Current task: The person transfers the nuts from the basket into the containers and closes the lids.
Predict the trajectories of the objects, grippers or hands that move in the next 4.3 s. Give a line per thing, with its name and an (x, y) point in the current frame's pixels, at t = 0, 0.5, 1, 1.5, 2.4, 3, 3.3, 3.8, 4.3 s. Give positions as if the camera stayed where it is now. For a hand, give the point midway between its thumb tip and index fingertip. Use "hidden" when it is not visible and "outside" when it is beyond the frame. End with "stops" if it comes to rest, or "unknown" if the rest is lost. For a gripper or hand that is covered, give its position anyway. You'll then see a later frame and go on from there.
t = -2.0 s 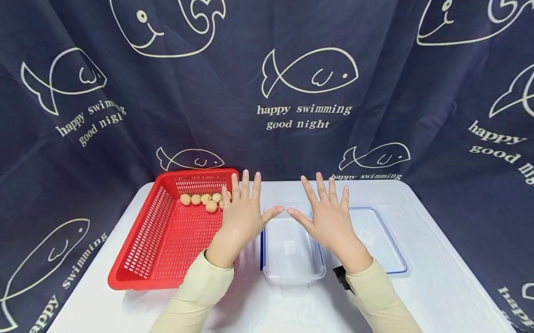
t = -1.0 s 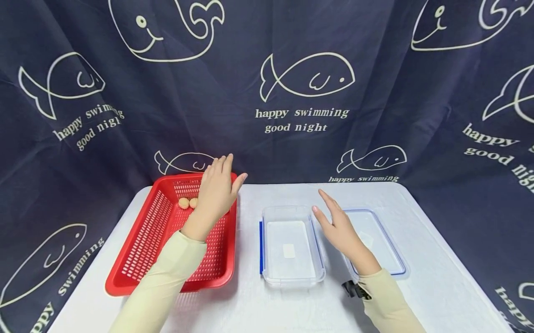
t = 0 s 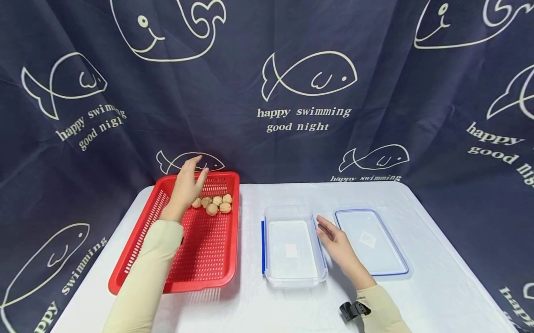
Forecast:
light brown walnut: (186, 202) (186, 202) (186, 202) (186, 202) (188, 205) (188, 202) (188, 199) (194, 190) (210, 181)
left hand: (208, 162) (197, 168) (190, 179) (187, 192) (192, 205) (191, 203) (192, 200) (197, 189) (213, 180)

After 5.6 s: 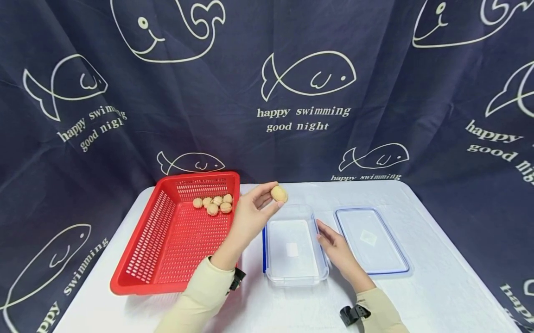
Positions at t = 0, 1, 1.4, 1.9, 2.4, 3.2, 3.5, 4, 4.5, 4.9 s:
light brown walnut: (279, 193) (305, 240) (309, 253) (313, 265) (314, 269) stops
left hand: (285, 195) (311, 241) (316, 255) (320, 268) (320, 272) (319, 247) (312, 225) (281, 182) (240, 172) (216, 174)

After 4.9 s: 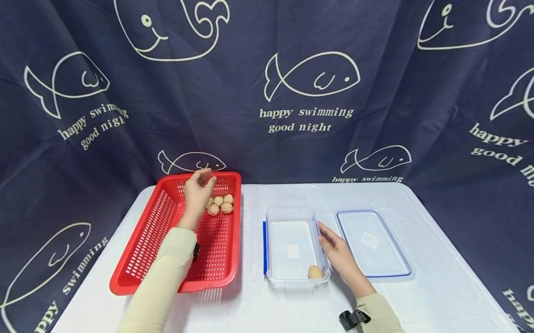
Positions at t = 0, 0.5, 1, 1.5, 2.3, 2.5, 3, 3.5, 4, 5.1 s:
light brown walnut: (198, 202) (198, 202) (198, 202) (198, 202) (200, 202) (199, 202) (200, 203) (197, 200) (204, 193) (260, 184)
left hand: (217, 174) (201, 180) (198, 192) (199, 202) (202, 205) (202, 205) (202, 206) (200, 201) (206, 193) (264, 186)

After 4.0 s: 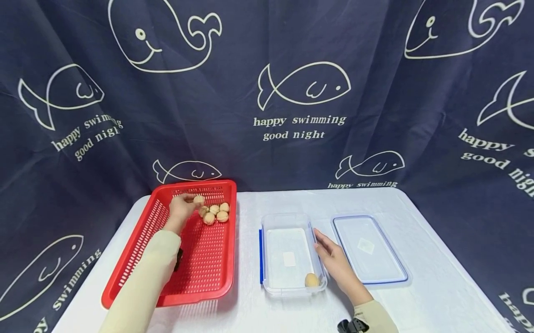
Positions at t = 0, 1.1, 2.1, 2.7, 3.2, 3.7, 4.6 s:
light brown walnut: (199, 201) (253, 191) (300, 242) (304, 253) (307, 260) (307, 264) (306, 265)
left hand: (201, 201) (258, 193) (306, 244) (310, 256) (313, 262) (314, 264) (315, 240)

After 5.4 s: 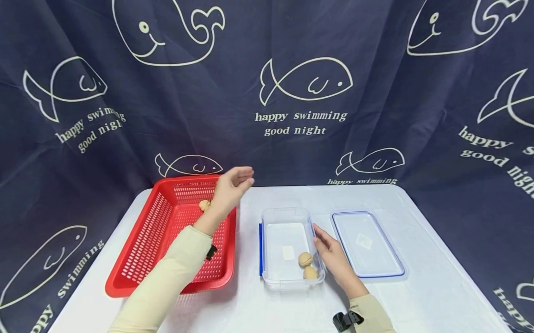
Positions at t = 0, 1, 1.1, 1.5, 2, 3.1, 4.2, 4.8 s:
light brown walnut: (204, 204) (204, 204) (204, 204) (204, 204) (203, 203) (201, 203) (213, 186) (232, 185)
left hand: (257, 176) (207, 189) (206, 191) (206, 201) (206, 205) (206, 204) (218, 184) (237, 183)

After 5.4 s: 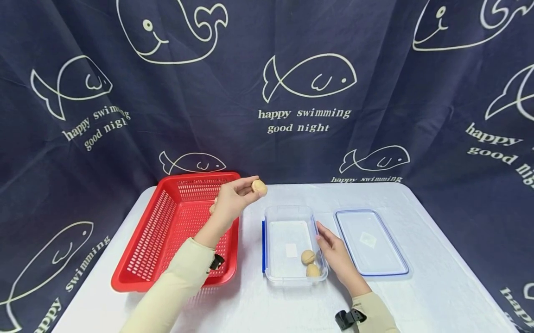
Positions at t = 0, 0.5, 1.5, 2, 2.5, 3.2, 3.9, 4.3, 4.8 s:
light brown walnut: (259, 188) (288, 209) (302, 232) (304, 240) stops
left hand: (266, 187) (294, 207) (309, 234) (310, 240) (306, 239) (309, 207) (272, 166) (242, 166) (223, 180)

